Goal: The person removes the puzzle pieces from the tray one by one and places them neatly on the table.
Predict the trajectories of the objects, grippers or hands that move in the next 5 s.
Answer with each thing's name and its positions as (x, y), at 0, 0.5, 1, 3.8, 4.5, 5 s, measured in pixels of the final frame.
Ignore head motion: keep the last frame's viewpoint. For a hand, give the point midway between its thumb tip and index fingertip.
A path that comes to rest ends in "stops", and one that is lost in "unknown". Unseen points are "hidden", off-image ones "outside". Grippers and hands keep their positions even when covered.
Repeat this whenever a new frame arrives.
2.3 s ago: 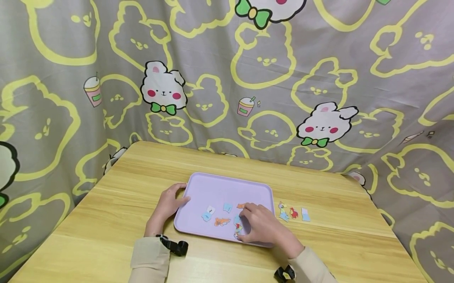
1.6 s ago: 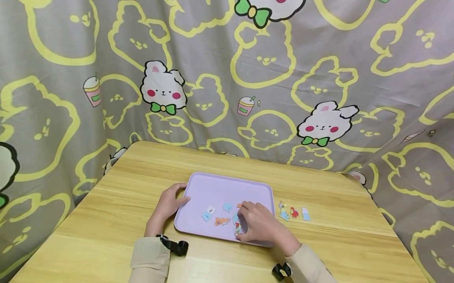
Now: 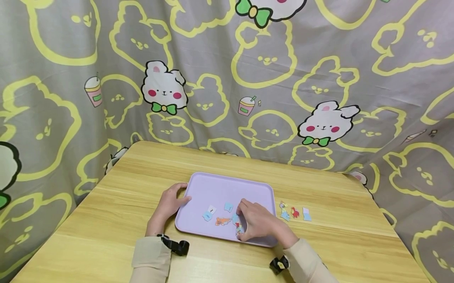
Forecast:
blue and red puzzle piece: (238, 225) (235, 222) (236, 221) (285, 214) (297, 215) (305, 215)
right hand: (238, 228) (236, 224) (237, 224) (287, 216) (298, 217) (307, 218)

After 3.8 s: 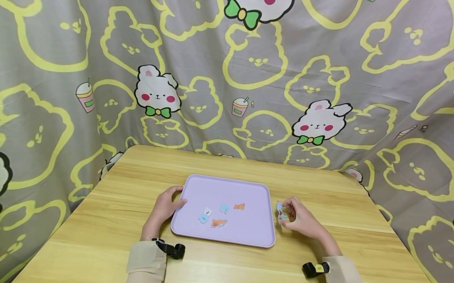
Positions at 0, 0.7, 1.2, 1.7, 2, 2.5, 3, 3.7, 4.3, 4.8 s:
blue and red puzzle piece: (280, 214) (292, 215) (300, 215) (307, 215) (310, 215) stops
right hand: (282, 216) (294, 217) (302, 217) (309, 217) (313, 218) (316, 219) (315, 219) (313, 218) (296, 216) (269, 219)

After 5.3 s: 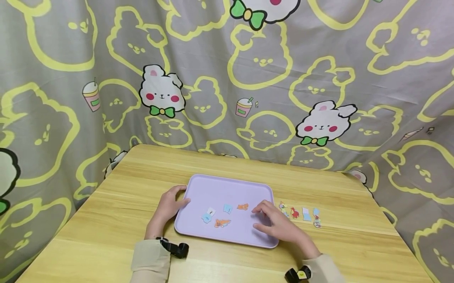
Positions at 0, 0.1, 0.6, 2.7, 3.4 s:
right hand: (254, 222) (249, 223) (236, 229) (223, 229) (223, 226)

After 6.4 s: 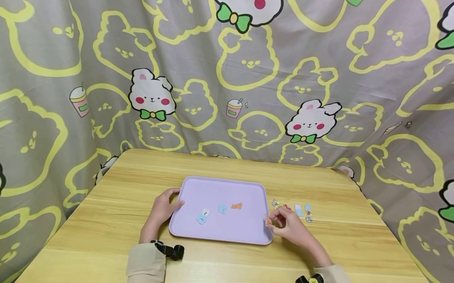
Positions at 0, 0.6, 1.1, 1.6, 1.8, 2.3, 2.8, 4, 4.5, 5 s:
larger orange puzzle piece: (269, 222) (278, 225) stops
right hand: (271, 226) (281, 230) (282, 233) (283, 232) (283, 232) (279, 226) (264, 217) (236, 211) stops

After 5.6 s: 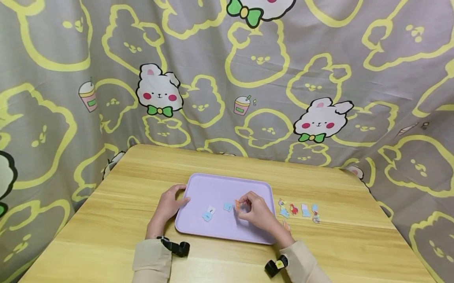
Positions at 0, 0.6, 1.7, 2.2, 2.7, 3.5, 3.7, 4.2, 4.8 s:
smaller orange puzzle piece: (238, 205) (242, 207) (257, 210) (266, 212) (279, 215) (295, 223) (298, 224) stops
right hand: (239, 210) (244, 212) (260, 216) (267, 217) (280, 220) (298, 227) (301, 228) stops

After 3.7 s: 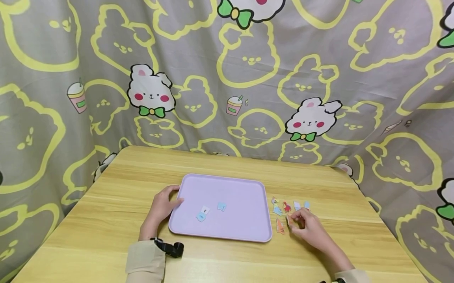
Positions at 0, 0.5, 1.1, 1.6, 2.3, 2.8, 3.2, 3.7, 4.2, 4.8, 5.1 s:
right hand: (293, 225) (294, 228) (293, 228) (287, 224) (261, 217) (239, 215) (224, 217) (207, 218) stops

